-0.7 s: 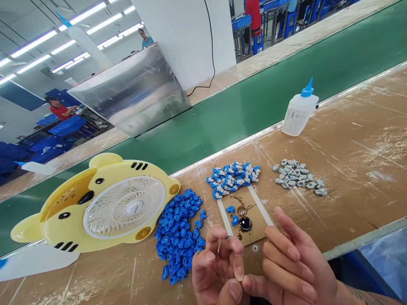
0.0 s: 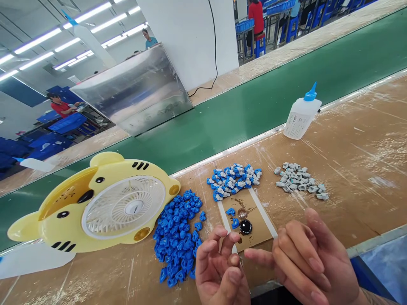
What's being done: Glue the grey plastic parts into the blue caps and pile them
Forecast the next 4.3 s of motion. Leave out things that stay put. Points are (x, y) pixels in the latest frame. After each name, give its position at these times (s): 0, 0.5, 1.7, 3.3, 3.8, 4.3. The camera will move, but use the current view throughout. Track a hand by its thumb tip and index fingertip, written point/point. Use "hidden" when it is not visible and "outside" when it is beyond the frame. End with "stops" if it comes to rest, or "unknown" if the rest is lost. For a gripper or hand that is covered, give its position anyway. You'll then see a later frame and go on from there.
left hand: (235, 268)/(211, 245) (237, 272)/(211, 250) (240, 265)/(217, 246) (231, 290)/(216, 269) (214, 249)/(207, 245) unknown
right hand: (299, 206)/(319, 264) (283, 206)/(304, 250) (288, 198)/(311, 241) unknown

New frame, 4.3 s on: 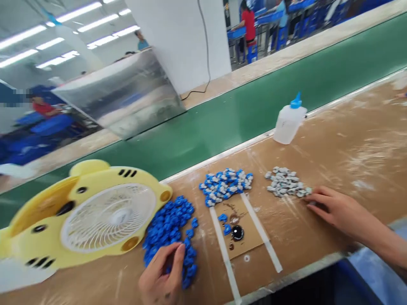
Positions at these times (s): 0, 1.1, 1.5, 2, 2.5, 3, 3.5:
blue plastic cap: hidden (227, 237) (232, 239) (233, 239) (233, 236) (234, 237) (232, 220)
grey plastic part: hidden (265, 220) (262, 222) (259, 225) (254, 227) (240, 234) (237, 219)
right hand: (304, 202)/(300, 204) (268, 222)/(261, 228) (267, 220)/(260, 226) (262, 225)/(256, 230) (257, 228)/(252, 234) (242, 234)/(240, 240) (239, 217)/(239, 222)

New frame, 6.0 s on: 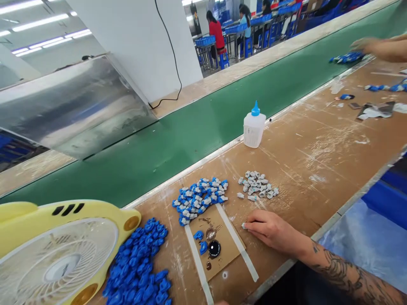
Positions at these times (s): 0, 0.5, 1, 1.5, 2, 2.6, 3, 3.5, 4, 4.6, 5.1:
blue plastic cap: hidden (209, 260) (212, 256) (212, 253) (202, 244) (178, 223) hidden hidden hidden hidden hidden
grey plastic part: (244, 225) (242, 227) (241, 227) (217, 249) (207, 244) hidden hidden hidden hidden hidden hidden
blue plastic cap: hidden hidden hidden hidden hidden hidden (156, 251) (174, 256) (187, 267) (184, 270) (212, 257)
grey plastic part: (240, 196) (240, 196) (240, 196) (240, 196) (240, 196) (238, 199) (232, 221) (232, 226) (229, 234) stops
right hand: (248, 226)/(244, 231) (248, 226)/(244, 234) (246, 227)/(241, 234) (220, 251)/(215, 255) (215, 246)/(212, 244) (242, 199)/(238, 206) (239, 220)/(235, 227) (237, 224)/(234, 232) (234, 233)/(230, 240) (230, 235)/(229, 244) (232, 236)/(230, 243)

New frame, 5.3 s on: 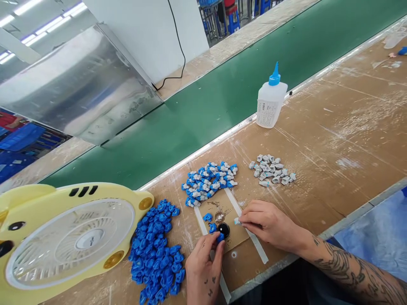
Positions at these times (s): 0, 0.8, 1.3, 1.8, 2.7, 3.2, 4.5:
blue plastic cap: (220, 237) (217, 241) (186, 224) (186, 207) hidden hidden hidden
grey plastic part: (237, 221) (220, 244) (191, 223) hidden hidden hidden hidden
blue plastic cap: hidden hidden hidden hidden (178, 234) (219, 237) (215, 241)
grey plastic part: hidden hidden hidden hidden (244, 215) (239, 222) (220, 242)
left hand: (220, 241)/(222, 235) (218, 245)/(216, 238) (192, 224)/(189, 221) (183, 210)/(187, 206) (177, 239)/(179, 234) (218, 241)/(219, 232) (219, 243)/(216, 236)
right hand: (241, 220)/(238, 227) (224, 245)/(220, 251) (245, 201)/(242, 203) (263, 191)/(258, 199) (245, 214)/(236, 218) (241, 221)/(237, 226) (220, 242)/(218, 246)

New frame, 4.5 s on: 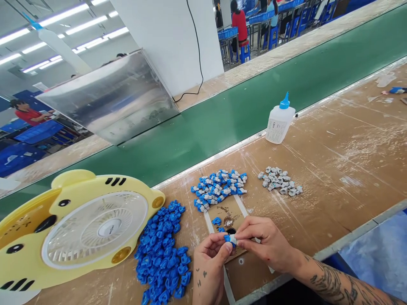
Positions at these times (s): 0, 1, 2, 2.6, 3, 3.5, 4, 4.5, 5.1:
blue plastic cap: (228, 239) (226, 228) hidden hidden hidden hidden hidden hidden hidden
grey plastic part: (233, 240) (231, 228) hidden hidden hidden hidden hidden hidden hidden
blue plastic cap: hidden hidden hidden (192, 250) (199, 253) (196, 257) (199, 255) (217, 247) (228, 240)
grey plastic part: hidden hidden (261, 176) (248, 208) (244, 222) (244, 223) (244, 224) (244, 225) (248, 224)
left hand: (232, 240)/(227, 236) (229, 229)/(227, 224) (185, 251)/(195, 244) (196, 252)/(191, 244) (205, 254)/(196, 258) (212, 253)/(209, 247) (206, 251)/(205, 246) (221, 248)/(221, 240) (231, 243)/(231, 236)
right hand: (234, 239)/(231, 244) (234, 232)/(228, 234) (262, 177)/(259, 176) (251, 208)/(246, 210) (245, 222)/(242, 223) (244, 222)/(242, 226) (244, 223)/(241, 226) (246, 225)/(240, 227) (251, 224)/(246, 230)

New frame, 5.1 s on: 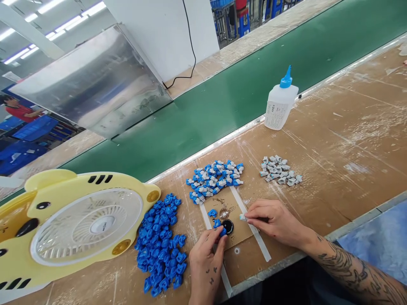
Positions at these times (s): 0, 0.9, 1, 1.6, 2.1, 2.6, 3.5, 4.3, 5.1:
grey plastic part: (243, 217) (229, 238) (228, 234) hidden hidden hidden hidden hidden hidden
blue plastic cap: hidden hidden hidden hidden hidden (196, 236) (196, 240) (220, 232) (224, 231)
grey plastic part: hidden hidden hidden hidden hidden (246, 212) (243, 223) (244, 221) (232, 227)
left hand: (226, 235)/(226, 228) (228, 239)/(223, 233) (229, 237)/(224, 231) (207, 179)/(210, 176) (175, 240)/(191, 235) (199, 238)/(196, 229) (195, 244)/(196, 236) (219, 236)/(222, 227) (225, 233)/(219, 223)
right hand: (246, 217)/(241, 223) (232, 240)/(228, 245) (230, 238)/(228, 243) (269, 181)/(263, 184) (258, 191)/(251, 193) (241, 216)/(240, 214) (242, 227)/(242, 223) (242, 223)/(242, 223) (234, 227)/(232, 230)

